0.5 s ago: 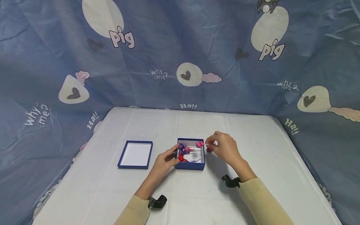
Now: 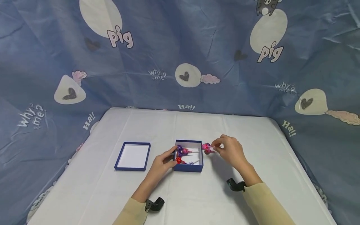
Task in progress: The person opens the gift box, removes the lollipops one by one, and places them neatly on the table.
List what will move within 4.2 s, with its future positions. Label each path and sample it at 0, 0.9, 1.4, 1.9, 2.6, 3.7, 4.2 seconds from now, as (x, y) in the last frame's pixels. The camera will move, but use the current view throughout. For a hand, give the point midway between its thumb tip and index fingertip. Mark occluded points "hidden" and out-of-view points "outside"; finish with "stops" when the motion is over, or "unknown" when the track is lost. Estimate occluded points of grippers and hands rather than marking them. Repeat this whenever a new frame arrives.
pink lollipop: (207, 147) (207, 157) (209, 157) (209, 159) (209, 157) stops
right hand: (210, 147) (211, 157) (212, 159) (213, 160) (212, 160) (215, 150) (202, 149)

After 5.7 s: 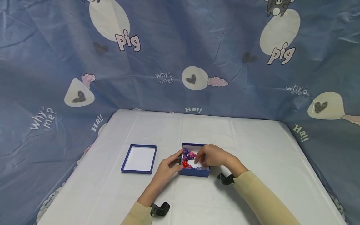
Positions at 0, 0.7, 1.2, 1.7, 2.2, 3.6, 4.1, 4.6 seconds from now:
purple lollipop: (197, 167) (197, 168) (195, 166) (193, 164) (192, 159) (205, 154) (212, 156) (217, 160)
right hand: (197, 163) (198, 165) (197, 163) (196, 160) (197, 157) (210, 155) (217, 157) (221, 161)

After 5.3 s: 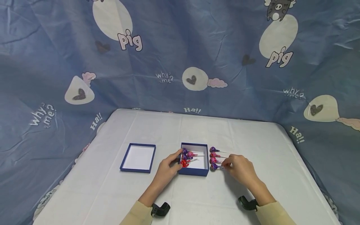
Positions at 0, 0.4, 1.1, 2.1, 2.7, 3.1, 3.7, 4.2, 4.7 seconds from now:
right hand: (221, 167) (221, 168) (219, 168) (216, 158) (207, 154) (199, 155) (191, 158) stops

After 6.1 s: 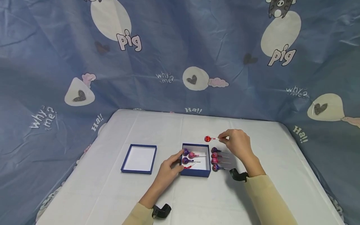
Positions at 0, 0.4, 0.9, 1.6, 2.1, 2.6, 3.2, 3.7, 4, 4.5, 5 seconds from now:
red lollipop: (209, 139) (215, 139) (215, 144) stops
right hand: (216, 140) (220, 140) (221, 144) (220, 146) (222, 144) (217, 139) (205, 144) (191, 155) (187, 160) (185, 164) (187, 166)

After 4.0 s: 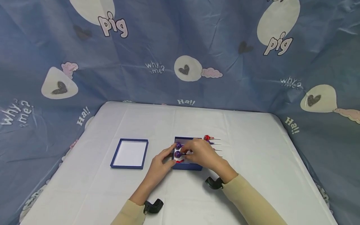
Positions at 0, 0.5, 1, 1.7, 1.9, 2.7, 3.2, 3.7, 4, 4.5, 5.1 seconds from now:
red lollipop: (179, 162) (179, 162) (179, 162) (180, 162) (180, 162) (182, 155) (186, 146) (197, 138) (203, 135) (215, 131) (219, 135)
right hand: (179, 155) (177, 159) (179, 161) (181, 160) (181, 160) (185, 152) (189, 145) (201, 138) (207, 135) (217, 133) (221, 136)

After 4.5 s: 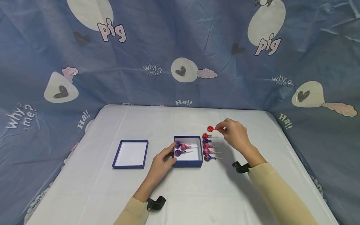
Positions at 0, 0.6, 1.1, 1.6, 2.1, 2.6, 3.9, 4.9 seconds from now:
red lollipop: (212, 129) (216, 132) (216, 137) stops
right hand: (214, 130) (218, 133) (219, 137) (218, 139) (218, 138) (218, 137) (195, 141) (187, 150)

